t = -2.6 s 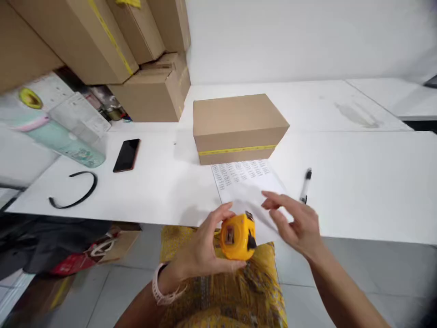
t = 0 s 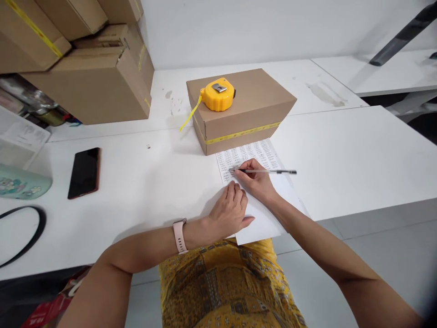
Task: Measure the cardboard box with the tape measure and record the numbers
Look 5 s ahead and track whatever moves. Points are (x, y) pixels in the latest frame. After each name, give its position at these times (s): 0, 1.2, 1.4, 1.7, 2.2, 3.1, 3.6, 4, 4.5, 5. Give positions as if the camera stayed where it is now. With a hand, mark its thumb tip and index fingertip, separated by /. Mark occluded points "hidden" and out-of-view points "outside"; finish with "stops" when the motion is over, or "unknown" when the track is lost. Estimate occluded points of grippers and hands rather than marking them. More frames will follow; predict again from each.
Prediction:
right hand: (234, 171)/(241, 171) (236, 174)/(244, 179) (236, 175)/(244, 179) (238, 173)/(245, 178) stops

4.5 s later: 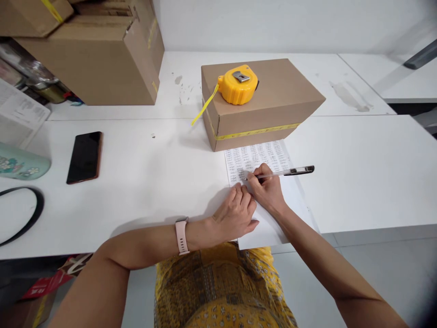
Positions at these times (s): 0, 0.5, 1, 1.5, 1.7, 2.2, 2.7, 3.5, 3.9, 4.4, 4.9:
yellow tape measure: (239, 84) (239, 84) (239, 84) (239, 84) (239, 84) (239, 84) (239, 84) (234, 81) (230, 89) (323, 156) (245, 185)
black and clear pen: (280, 174) (282, 173) (281, 173) (283, 173) (282, 173) (308, 178) (324, 186) (340, 196) stops
cardboard box with yellow tape stripe: (258, 103) (258, 103) (258, 103) (258, 103) (258, 103) (258, 103) (258, 103) (263, 109) (278, 112) (295, 137) (295, 137)
left hand: (257, 220)/(248, 196) (257, 219)/(248, 195) (257, 219)/(250, 194) (257, 219)/(249, 195) (257, 219)/(249, 195) (257, 219)/(248, 194) (251, 174)/(250, 166) (247, 95)/(231, 72) (245, 106)/(226, 80) (347, 186)/(307, 121) (281, 214)/(253, 173)
right hand: (249, 175)/(257, 180) (250, 174)/(257, 179) (250, 175)/(256, 179) (251, 175)/(257, 179) (251, 174)/(257, 178) (270, 165)/(273, 170) (329, 174)/(316, 159) (331, 102)/(305, 102) (360, 129)/(334, 109) outside/(376, 121) unknown

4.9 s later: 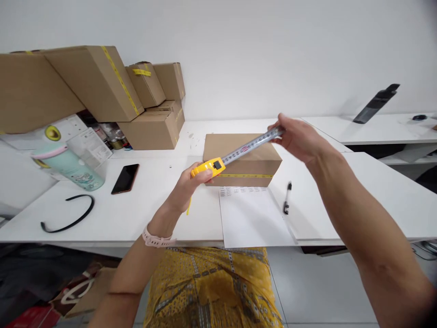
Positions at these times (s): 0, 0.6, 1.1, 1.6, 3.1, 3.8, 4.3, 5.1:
yellow tape measure: (208, 169) (189, 158) (190, 148) (192, 140) (191, 144) (251, 183) (246, 187) (199, 151)
cardboard box with yellow tape stripe: (241, 160) (241, 160) (241, 160) (241, 160) (241, 160) (241, 160) (241, 160) (242, 148)
left hand: (218, 176)/(218, 171) (193, 151)/(198, 158) unknown
right hand: (274, 114)/(270, 132) (261, 117)/(260, 131) (275, 134)/(274, 146) (263, 138)/(266, 147) (265, 137)/(270, 145) (229, 132)/(239, 135) (240, 116)/(242, 127) unknown

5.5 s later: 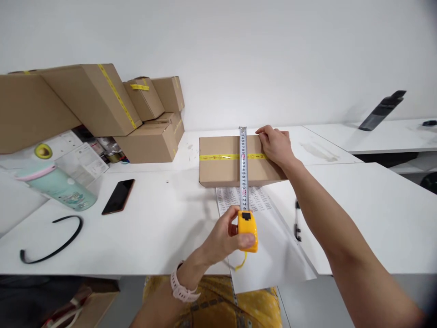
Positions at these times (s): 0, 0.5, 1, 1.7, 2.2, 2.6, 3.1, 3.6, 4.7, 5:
yellow tape measure: (247, 231) (262, 238) (260, 239) (260, 239) (263, 281) (260, 289) (260, 290) (257, 278) (218, 159) (218, 159)
black and clear pen: (298, 221) (298, 221) (298, 221) (298, 221) (298, 221) (298, 221) (298, 221) (298, 221) (309, 223) (271, 218)
cardboard box with yellow tape stripe: (242, 160) (241, 160) (241, 161) (240, 161) (239, 162) (243, 181) (240, 167) stops
white paper sheet with written numbers: (261, 232) (261, 232) (261, 232) (261, 232) (261, 232) (261, 232) (261, 232) (261, 232) (261, 232) (248, 233)
left hand: (258, 240)/(248, 220) (274, 249)/(261, 229) (272, 253)/(259, 231) (273, 254)/(259, 231) (274, 321)/(263, 261) outside/(263, 271) outside/(264, 272) (265, 321)/(253, 247) (236, 208)/(238, 204) (235, 233)/(235, 229)
right hand: (263, 133)/(255, 136) (257, 138)/(244, 134) (259, 138)/(244, 135) (260, 138)/(245, 135) (245, 149)/(249, 140) (253, 193)/(260, 174) (297, 153)/(276, 154) (293, 196)/(287, 200) (301, 218)/(305, 212) (262, 207)/(255, 211)

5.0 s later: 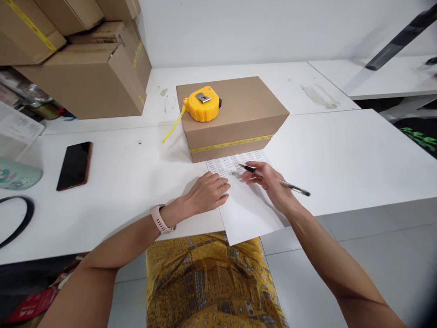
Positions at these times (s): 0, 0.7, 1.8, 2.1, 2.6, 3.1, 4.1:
black and clear pen: (274, 179) (269, 164) (263, 168) (263, 168) stops
right hand: (262, 166)/(250, 170) (238, 166)/(241, 171) (234, 173)/(241, 177) stops

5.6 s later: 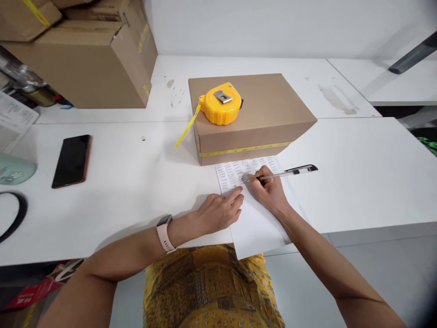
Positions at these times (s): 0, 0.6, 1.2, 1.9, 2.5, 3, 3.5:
yellow tape measure: (222, 104) (222, 104) (222, 104) (259, 94) (147, 84) (146, 99) (163, 98)
black and clear pen: (284, 173) (310, 174) (309, 194) stops
left hand: (238, 208)/(240, 197) (237, 208)/(239, 197) (230, 178)/(236, 175) (279, 55)/(252, 81) (142, 47)/(160, 77) (145, 75)/(159, 92) (165, 77)/(177, 92)
right hand: (249, 178)/(257, 183) (269, 170)/(274, 175) (329, 171)/(325, 158) (303, 35)/(269, 93) (345, 51)/(364, 56) (282, 86)/(290, 90) (282, 87)/(286, 98)

